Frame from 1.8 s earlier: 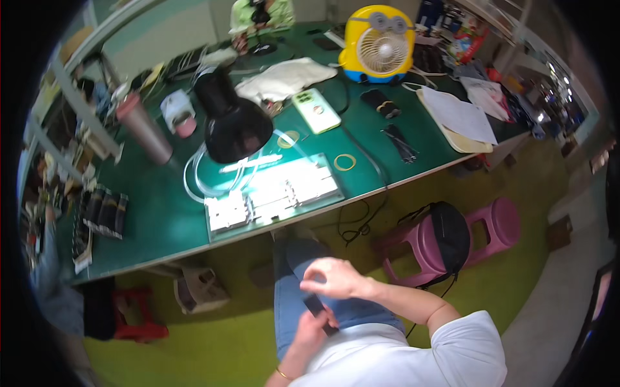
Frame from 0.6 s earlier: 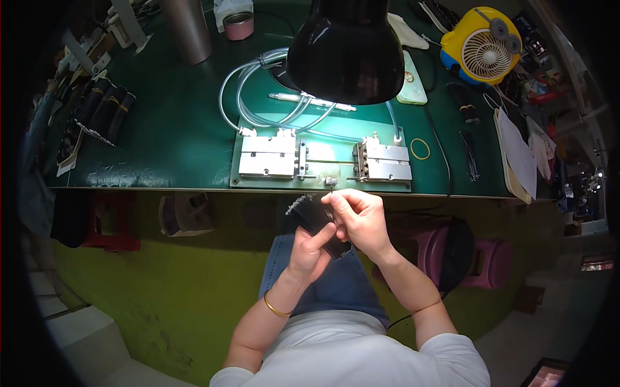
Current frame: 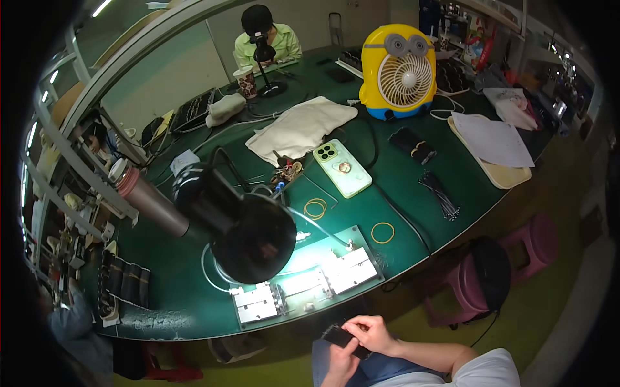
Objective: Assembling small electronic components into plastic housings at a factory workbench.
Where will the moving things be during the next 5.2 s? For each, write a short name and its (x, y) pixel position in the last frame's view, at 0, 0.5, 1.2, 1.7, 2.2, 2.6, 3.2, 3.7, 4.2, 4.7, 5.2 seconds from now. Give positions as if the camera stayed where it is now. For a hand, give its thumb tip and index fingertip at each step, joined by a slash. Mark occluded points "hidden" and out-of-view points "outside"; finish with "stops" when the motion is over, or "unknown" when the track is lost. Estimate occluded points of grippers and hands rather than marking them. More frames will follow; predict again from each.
bundle of thin black wires: (345, 341) (353, 337) (346, 347) (316, 335) (313, 330) (313, 330) (313, 332) (314, 331) (311, 332) (313, 330) (310, 335)
left hand: (356, 337)/(351, 326) (363, 335)/(362, 328) (357, 344)/(355, 337) (333, 329)/(333, 326) (329, 326)/(329, 321) (330, 326)/(329, 320) (328, 327)/(327, 322) (329, 326)/(327, 320) (328, 328)/(327, 322) (330, 325)/(328, 319) (327, 329)/(326, 324)
right hand: (346, 325)/(343, 325) (357, 321)/(355, 322) (348, 332)/(345, 334) (318, 312)/(316, 317) (317, 305)/(314, 313) (316, 305)/(316, 312) (317, 305)/(316, 311) (317, 304)/(317, 311) (315, 308)/(313, 313) (317, 302)/(317, 311) (313, 310)/(312, 318)

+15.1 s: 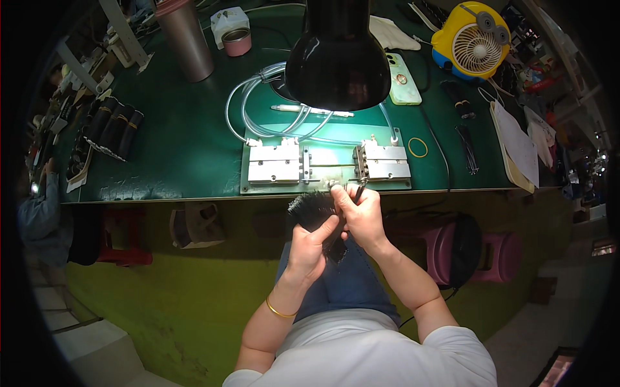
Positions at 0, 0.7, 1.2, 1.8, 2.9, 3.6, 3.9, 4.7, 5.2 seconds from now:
bundle of thin black wires: (319, 219) (316, 217) (316, 221) (305, 232) (324, 215) (320, 219) (320, 218) (320, 215) (318, 221)
left hand: (336, 217)/(338, 208) (335, 217)/(337, 207) (333, 218)/(333, 207) (312, 228)/(303, 211) (342, 215)/(342, 204) (337, 216)/(338, 208) stops
right hand: (336, 189)/(332, 204) (337, 187)/(329, 200) (335, 190)/(329, 204) (320, 199)/(312, 207) (341, 191)/(334, 198) (337, 189)/(330, 201) (338, 189)/(333, 201) (338, 186)/(330, 196) (336, 192)/(328, 200)

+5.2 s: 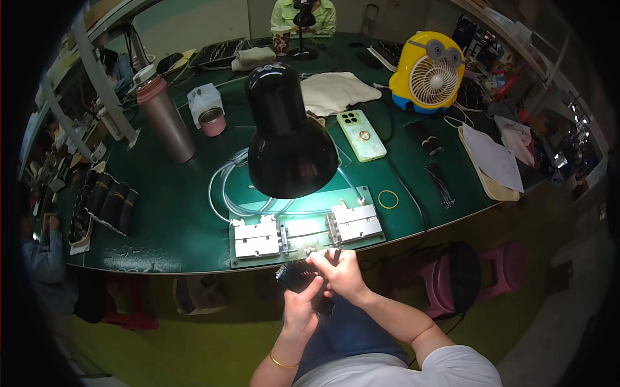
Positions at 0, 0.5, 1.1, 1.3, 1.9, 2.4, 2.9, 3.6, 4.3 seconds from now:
left hand: (321, 278)/(318, 268) (317, 277)/(314, 266) (304, 272)/(306, 269) (305, 272)/(308, 270) (303, 272)/(305, 268) (310, 276)/(309, 268) unknown

